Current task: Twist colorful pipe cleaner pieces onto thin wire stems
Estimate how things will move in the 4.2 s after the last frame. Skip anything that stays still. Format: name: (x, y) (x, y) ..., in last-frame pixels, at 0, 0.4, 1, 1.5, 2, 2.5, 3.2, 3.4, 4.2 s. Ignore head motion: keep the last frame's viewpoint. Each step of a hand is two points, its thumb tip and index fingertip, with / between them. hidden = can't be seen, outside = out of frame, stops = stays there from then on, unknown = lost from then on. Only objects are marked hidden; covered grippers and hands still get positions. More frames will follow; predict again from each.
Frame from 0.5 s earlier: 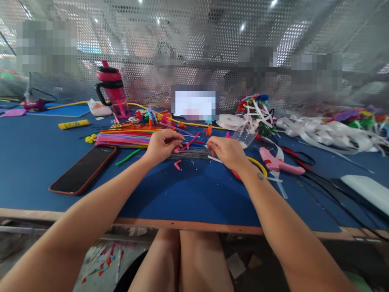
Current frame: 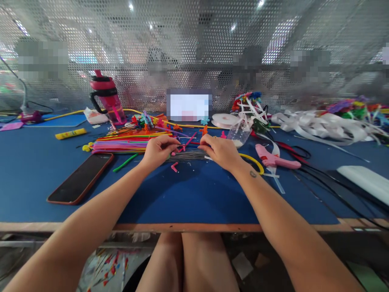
left hand: (178, 146)/(179, 144) (179, 146)/(180, 144) (177, 144)/(181, 144) (179, 147)/(183, 146) (179, 146)/(182, 146) (181, 149)/(184, 148) (183, 151)/(187, 148) stops
right hand: (199, 147)/(201, 146) (201, 145)/(204, 149) (201, 144)/(204, 153) (199, 148)/(201, 151) (198, 148)/(199, 151) (197, 148)/(198, 150) (196, 148)/(196, 152) stops

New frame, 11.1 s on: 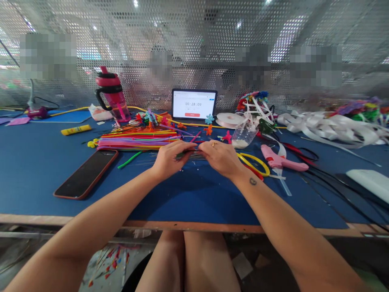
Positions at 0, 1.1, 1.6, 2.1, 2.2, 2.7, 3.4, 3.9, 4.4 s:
left hand: (191, 152)/(198, 145) (192, 151)/(197, 143) (191, 151)/(197, 141) (192, 152)/(196, 140) (193, 152)/(197, 140) (190, 153)/(197, 140) (191, 152)/(197, 149) (192, 156)/(195, 155) (193, 158)/(195, 157)
right hand: (201, 150)/(200, 151) (200, 150)/(203, 154) (200, 149)/(204, 154) (200, 149)/(201, 152) (200, 150)/(201, 153) (200, 150)/(201, 154) (200, 151)/(202, 156) (199, 153)/(203, 160) (197, 155)/(196, 156)

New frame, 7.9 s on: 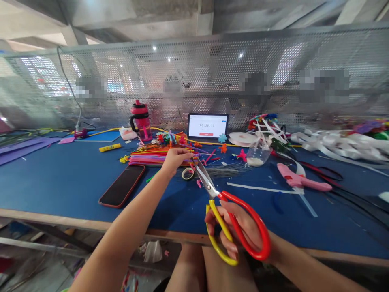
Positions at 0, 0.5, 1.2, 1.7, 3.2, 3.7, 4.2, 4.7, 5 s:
red and yellow handled scissors: (221, 201) (219, 199) (216, 195) (215, 193) (252, 181) (272, 187) stops
thin wire stem: (195, 155) (194, 155) (194, 154) (192, 154) (199, 160) (207, 170) (213, 169) stops
left hand: (195, 154)/(192, 155) (195, 155)/(191, 156) (195, 154)/(190, 157) (196, 155)/(188, 156) (202, 160)/(197, 163) (213, 177)/(205, 177) (208, 173)/(211, 172) (207, 170)/(214, 166) (206, 170)/(210, 169)
right hand: (220, 199)/(210, 222) (217, 199)/(208, 220) (217, 191)/(206, 214) (215, 189)/(205, 212) (252, 182)/(260, 184) (211, 171)/(209, 170) (222, 169)/(217, 170) (221, 167)/(219, 168) (218, 170)/(217, 169)

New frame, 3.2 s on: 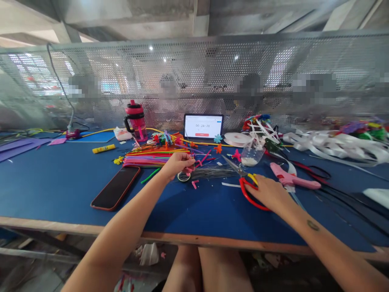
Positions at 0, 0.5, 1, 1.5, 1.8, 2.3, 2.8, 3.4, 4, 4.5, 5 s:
red and yellow handled scissors: (246, 181) (273, 185) stops
thin wire stem: (194, 161) (202, 170) (208, 169) (209, 166) (208, 167) stops
left hand: (197, 161)/(192, 164) (207, 178)/(200, 178) (203, 173)/(206, 172) (202, 171)/(209, 166) (201, 171)/(205, 170) (205, 172)/(210, 170) (205, 173)/(209, 171) (208, 174)/(210, 174) (205, 170)/(208, 170) stops
right hand: (247, 182)/(254, 183) (206, 172)/(204, 170) (217, 170)/(212, 171) (215, 168)/(214, 169) (213, 171)/(212, 169) (214, 169)/(213, 171) (213, 173)/(211, 172) stops

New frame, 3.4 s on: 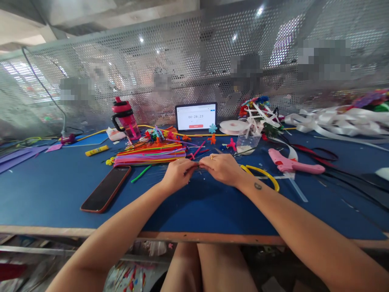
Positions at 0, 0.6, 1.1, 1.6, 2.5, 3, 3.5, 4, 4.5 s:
left hand: (196, 168)/(200, 167) (193, 164)/(196, 164) (195, 166)/(196, 166) (193, 167)/(196, 164) (163, 145)/(165, 145) (189, 160)/(192, 157) (187, 159)/(191, 159) (187, 160)/(191, 159) (189, 162)/(193, 161)
right hand: (201, 166)/(201, 166) (201, 166)/(199, 164) (201, 165)/(200, 166) (200, 165)/(199, 165) (226, 142)/(226, 142) (207, 158)/(206, 157) (207, 158)/(209, 158) stops

